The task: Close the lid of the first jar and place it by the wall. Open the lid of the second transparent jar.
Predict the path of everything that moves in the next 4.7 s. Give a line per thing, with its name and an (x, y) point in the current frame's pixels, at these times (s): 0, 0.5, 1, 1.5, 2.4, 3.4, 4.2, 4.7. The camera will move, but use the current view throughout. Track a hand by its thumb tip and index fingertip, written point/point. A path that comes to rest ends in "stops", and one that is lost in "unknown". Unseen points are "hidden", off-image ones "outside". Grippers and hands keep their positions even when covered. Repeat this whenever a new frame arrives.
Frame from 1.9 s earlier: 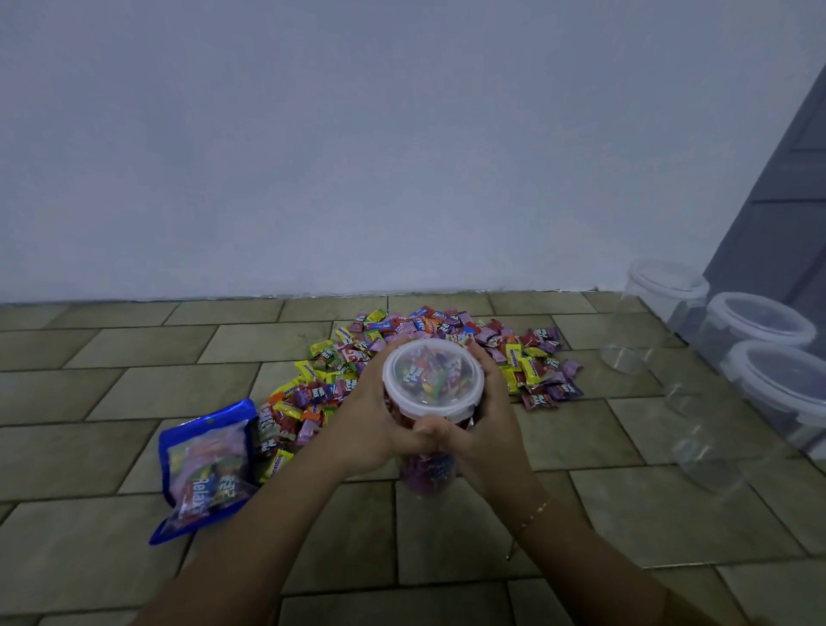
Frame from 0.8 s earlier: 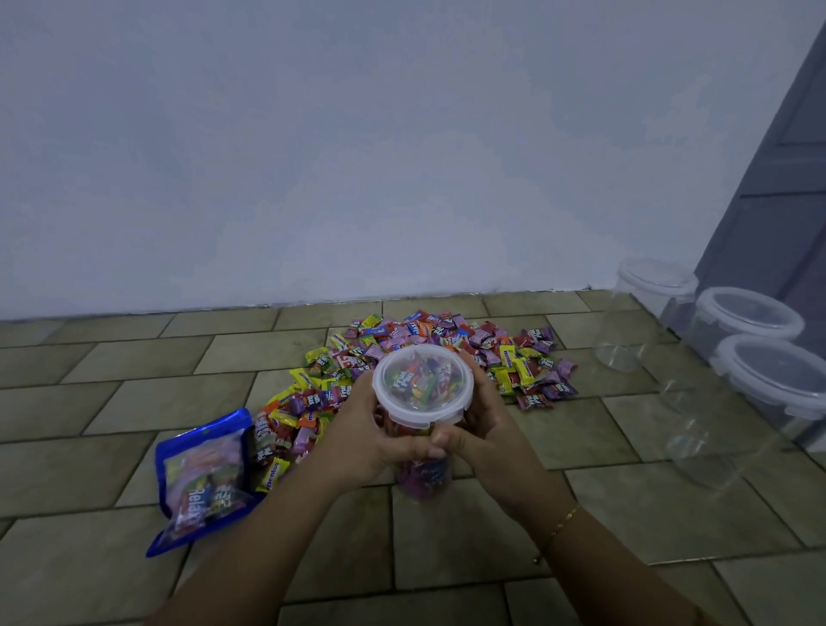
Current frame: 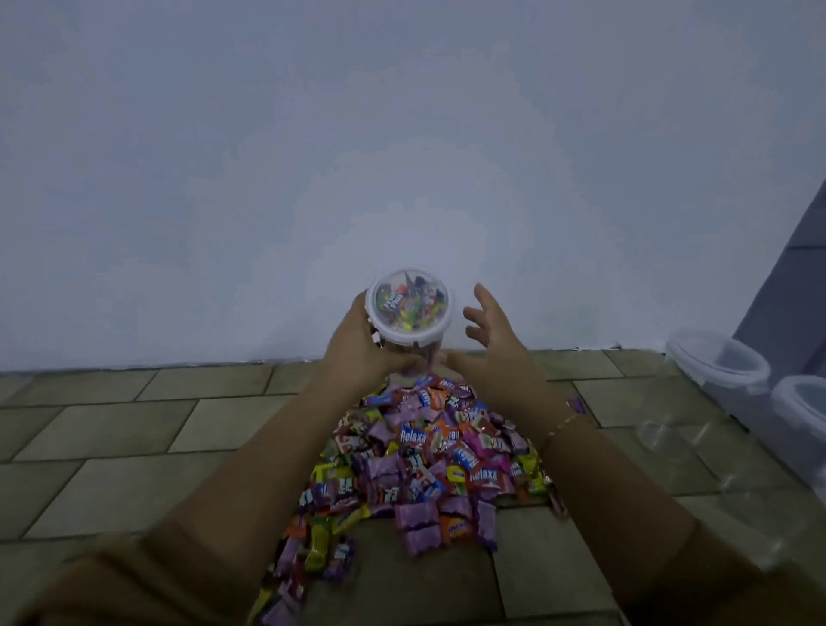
clear plastic jar: (684, 400) (684, 400) (684, 400) (624, 441) (456, 558) (445, 610) (442, 606) (425, 586)
round translucent clip lid: (716, 356) (716, 356) (716, 356) (724, 349) (469, 489) (450, 536) (448, 535) (585, 594)
left hand: (426, 358)/(395, 291) (419, 337)/(381, 307) (491, 348)/(427, 313) (608, 392)/(551, 333) (428, 434)/(432, 479) outside/(435, 525) outside/(429, 501) (448, 619)/(403, 479)
right hand: (435, 350)/(472, 282) (458, 330)/(474, 297) (519, 358)/(513, 331) (682, 366)/(696, 333) (479, 597)/(449, 501) (419, 447)/(466, 505) (433, 450)/(432, 458) (534, 543)/(524, 528)

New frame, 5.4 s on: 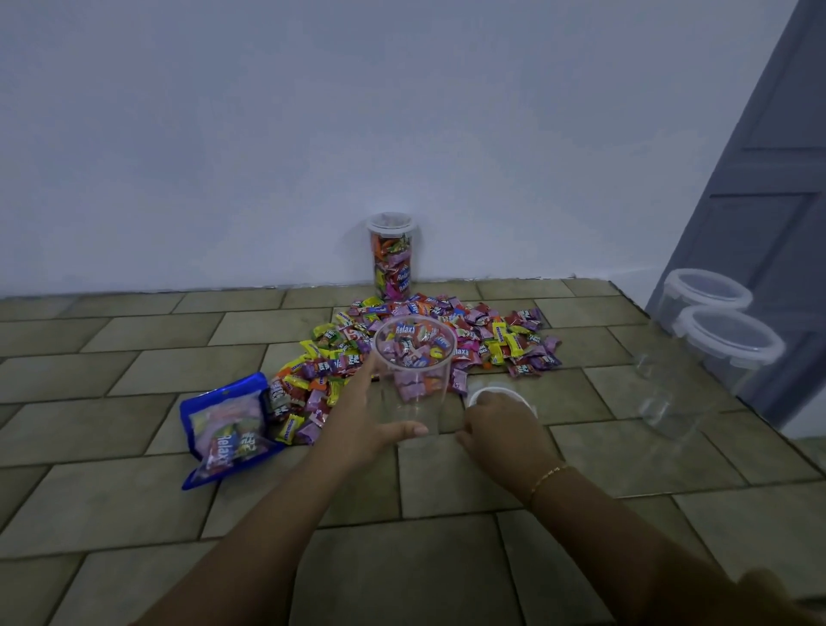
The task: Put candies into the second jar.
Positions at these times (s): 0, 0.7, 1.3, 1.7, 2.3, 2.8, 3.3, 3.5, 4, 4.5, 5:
round translucent clip lid: (501, 400) (492, 414) stops
handful of wrapped candies: hidden (318, 432) (318, 420) (324, 418) (325, 346) (420, 324) (427, 336) (426, 335) (443, 322) (447, 317) (416, 310)
handful of wrapped candies: hidden (297, 428) (303, 429) (307, 429) (306, 425) (306, 427) (303, 368) (317, 328) (376, 319) (395, 371) (412, 419)
left hand: (432, 430)/(383, 352) (324, 439)/(287, 381) (311, 426)/(308, 382) (294, 426)/(310, 390) (294, 431)/(308, 403) (296, 429)/(309, 400) (324, 357)/(320, 343) (345, 316)/(344, 299) (403, 314)/(398, 300) (414, 333)/(414, 316) (437, 383)/(401, 309)
right hand: (454, 423)/(465, 415) (326, 439)/(322, 422) (318, 422)/(315, 403) (330, 419)/(325, 412) (325, 341)/(312, 334) (413, 334)/(396, 318) (423, 337)/(400, 318) (428, 341)/(399, 317) (443, 332)/(422, 310) (439, 328)/(426, 310) (415, 322)/(397, 306)

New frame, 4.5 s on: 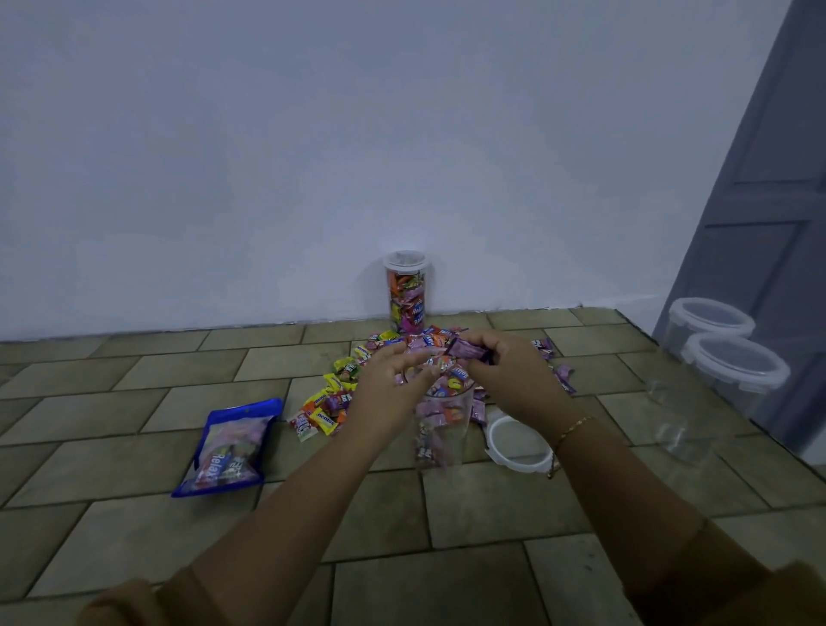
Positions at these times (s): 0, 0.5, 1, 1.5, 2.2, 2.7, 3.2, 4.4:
clear plastic jar: (441, 413) (437, 413) (428, 412) (388, 394) (388, 390) (391, 388) (392, 387) (410, 391)
handful of wrapped candies: (469, 350) (441, 344) hidden hidden hidden hidden hidden hidden
handful of wrapped candies: (422, 402) (439, 448) hidden hidden hidden hidden hidden hidden
handful of wrapped candies: hidden hidden hidden (437, 405) (433, 399) (470, 374) (434, 324) (424, 310)
left hand: (439, 365)/(437, 349) (462, 412)/(423, 343) (461, 404)/(397, 330) (414, 398)/(366, 337) (418, 396)/(364, 339) (424, 399)/(367, 339) (427, 397)/(371, 339) (444, 402)/(387, 343)
right hand: (462, 360)/(448, 344) (440, 355)/(424, 341) (431, 361)/(425, 327) (457, 401)/(457, 380) (439, 408)/(432, 394) (459, 388)/(460, 374) (428, 329)/(429, 318) (415, 308)/(418, 316)

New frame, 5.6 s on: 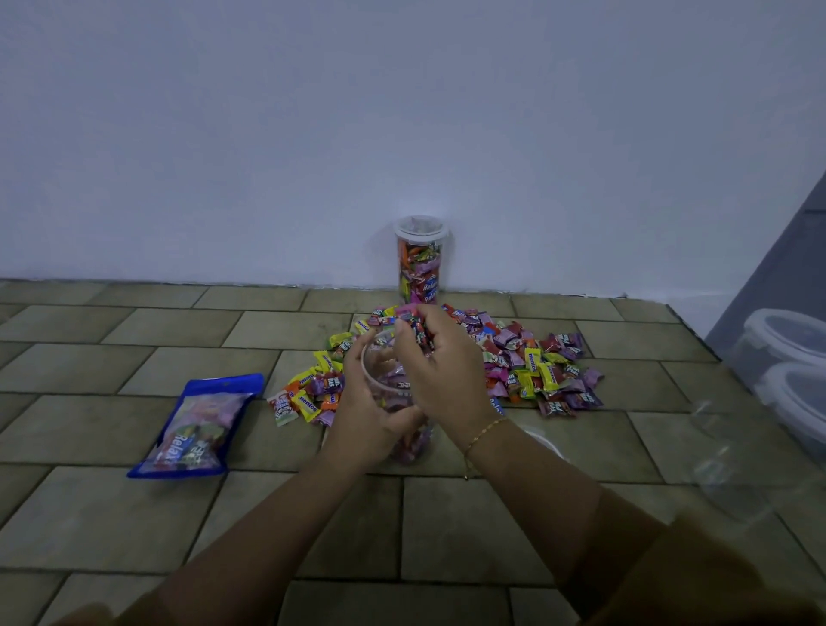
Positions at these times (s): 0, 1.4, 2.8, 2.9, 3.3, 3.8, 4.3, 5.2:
clear plastic jar: (398, 392) (408, 370) (408, 373) (407, 373) (405, 374) (410, 370) stops
handful of wrapped candies: hidden (482, 370) (440, 301) (430, 309) (420, 332) hidden hidden hidden
handful of wrapped candies: hidden hidden hidden hidden hidden hidden (475, 408) (486, 368)
left hand: (433, 406)/(386, 331) (435, 412)/(395, 365) stops
right hand: (399, 314)/(393, 319) (444, 410)/(452, 364) (426, 309)/(428, 283) (416, 318)/(413, 293) (428, 332)/(402, 320) (458, 333)/(457, 290) (440, 428)/(475, 367) (476, 375)/(471, 360)

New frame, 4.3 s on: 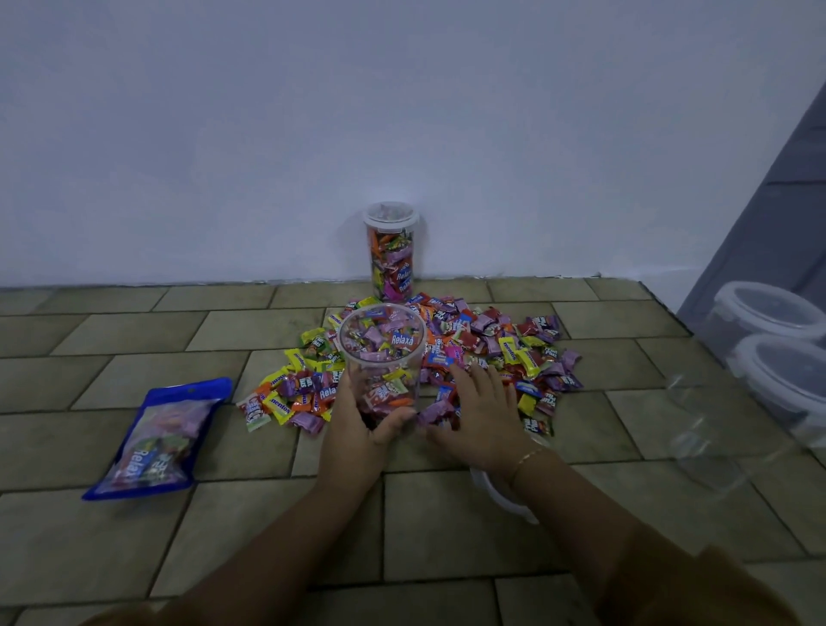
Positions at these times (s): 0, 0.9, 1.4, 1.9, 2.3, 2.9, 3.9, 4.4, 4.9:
handful of wrapped candies: (454, 398) (464, 357) (437, 262) (397, 282) (410, 293) (402, 314) hidden hidden hidden
handful of wrapped candies: hidden hidden hidden hidden hidden hidden (495, 405) (465, 409) (459, 292)
right hand: (420, 421)/(452, 357) (454, 364)/(449, 349) (415, 260)/(428, 243) (375, 282)/(386, 259) (389, 292)/(398, 287) (389, 302)/(385, 295) (460, 437)/(501, 364) (468, 406)/(453, 396) (444, 296)/(442, 271)

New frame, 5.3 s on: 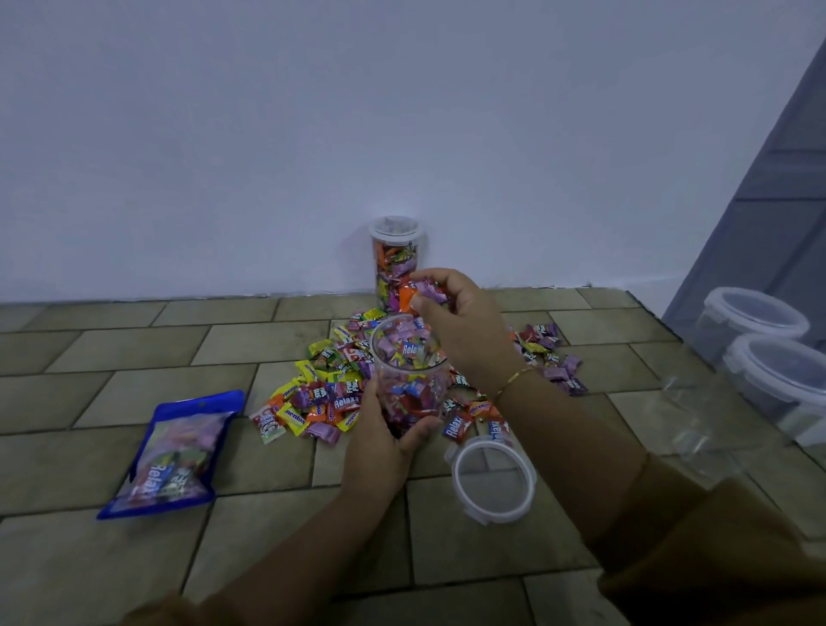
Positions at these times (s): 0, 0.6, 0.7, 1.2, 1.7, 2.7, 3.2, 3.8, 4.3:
handful of wrapped candies: (425, 296) (421, 316) hidden hidden hidden hidden hidden hidden hidden
handful of wrapped candies: (294, 408) (294, 408) (294, 408) (300, 399) (315, 368) (351, 268) (366, 283) (395, 316) (393, 320)
left hand: (444, 414)/(398, 373) (441, 412)/(401, 374) (429, 409)/(391, 371) (353, 397)/(301, 359) (326, 359)/(314, 378) (332, 240)/(358, 272) (358, 258)/(384, 294) (398, 297)/(418, 310) (403, 327)/(414, 297)
right hand: (415, 296)/(410, 277) (407, 311)/(404, 313) (409, 312)/(402, 302) (397, 358)/(451, 295) (382, 394)/(430, 323) (381, 394)/(433, 323) (379, 395)/(433, 321) (381, 398)/(433, 326) (386, 394)/(434, 323)

